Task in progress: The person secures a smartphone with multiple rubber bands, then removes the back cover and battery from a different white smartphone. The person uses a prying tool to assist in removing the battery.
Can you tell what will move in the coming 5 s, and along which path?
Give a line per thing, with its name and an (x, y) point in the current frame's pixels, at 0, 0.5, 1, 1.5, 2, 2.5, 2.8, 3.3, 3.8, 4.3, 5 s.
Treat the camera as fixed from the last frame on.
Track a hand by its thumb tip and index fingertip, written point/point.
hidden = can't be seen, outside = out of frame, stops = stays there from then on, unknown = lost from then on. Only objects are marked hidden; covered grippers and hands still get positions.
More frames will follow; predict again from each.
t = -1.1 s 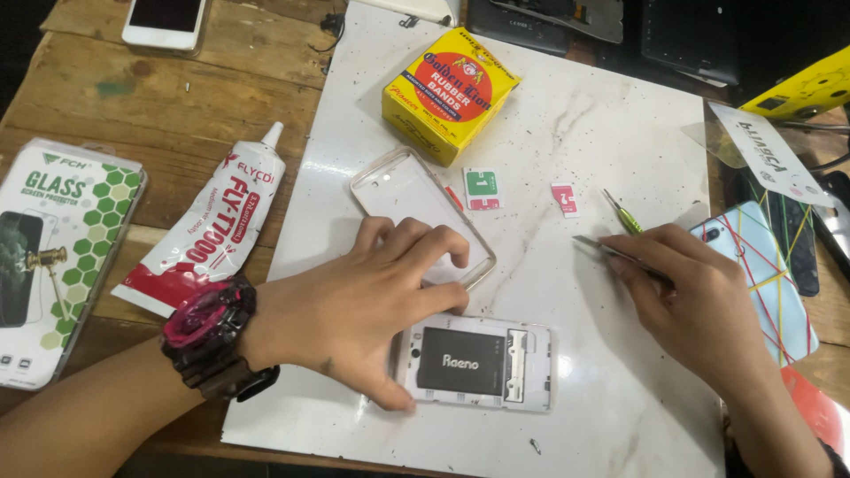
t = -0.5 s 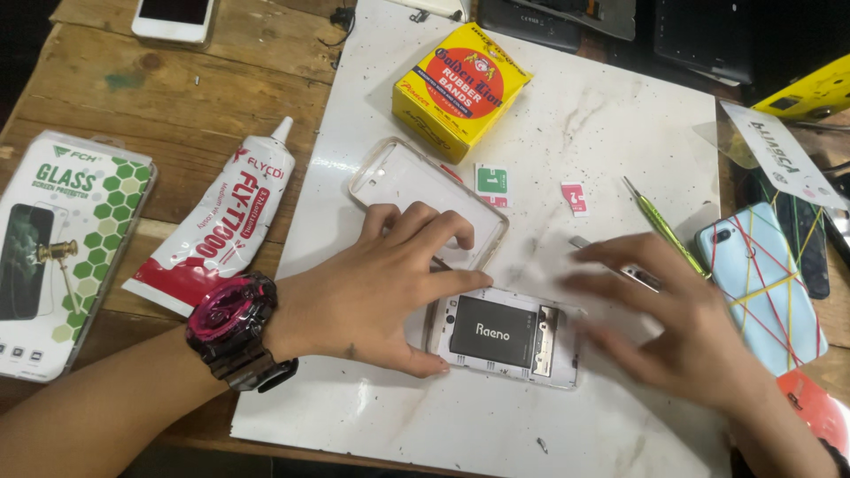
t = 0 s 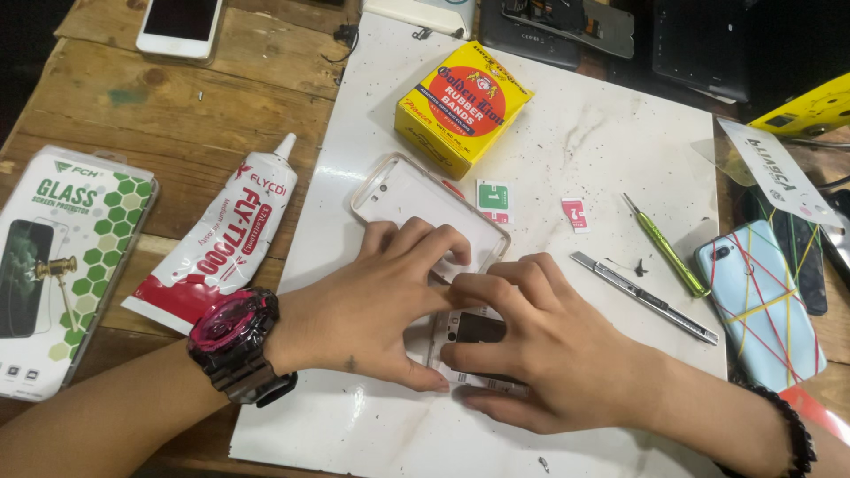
white smartphone with open back: (497, 352) (467, 336) (516, 348) (509, 347) (516, 365) (514, 369) (510, 377) (508, 377) (500, 373) (509, 367) (510, 364)
black Raeno battery: (483, 340) (555, 310) (645, 274) (581, 263) stops
small thin side-button strip: hidden hidden hidden hidden hidden hidden hidden (484, 342) (429, 248) (430, 242) (431, 234)
left hand: (436, 397)/(469, 311) (439, 390)/(444, 322) (442, 389)/(484, 296) (438, 395)/(468, 297) (466, 332)/(459, 325) (437, 342)/(455, 337) (437, 355)/(462, 337) (461, 335)/(459, 333) (431, 254)/(436, 236) (457, 425)/(464, 312) (448, 409)/(468, 319)
right hand: (475, 404)/(458, 365) (464, 395)/(453, 368) (612, 263)/(627, 230) (569, 377)/(557, 282) (556, 412)/(563, 324) (551, 409)/(563, 330) (550, 416)/(560, 338) (549, 421)/(554, 338) (547, 418)/(550, 336) (550, 412)/(554, 326) (571, 418)/(555, 327)

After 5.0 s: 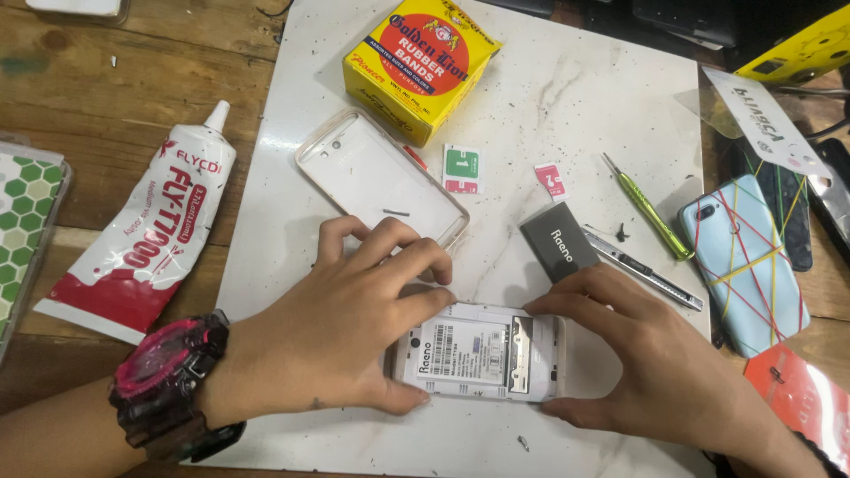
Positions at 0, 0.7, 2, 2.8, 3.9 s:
white smartphone with open back: (483, 352) (483, 348) (491, 337) stops
green precision screwdriver: (647, 208) (647, 208) (707, 279) (640, 301) (608, 296)
left hand: (415, 405)/(436, 305) (398, 398)/(414, 295) (457, 375)/(479, 354) stops
right hand: (551, 406)/(534, 309) (568, 385)/(571, 311) (732, 282)/(702, 267) (621, 307)/(673, 259) (581, 317)/(626, 271)

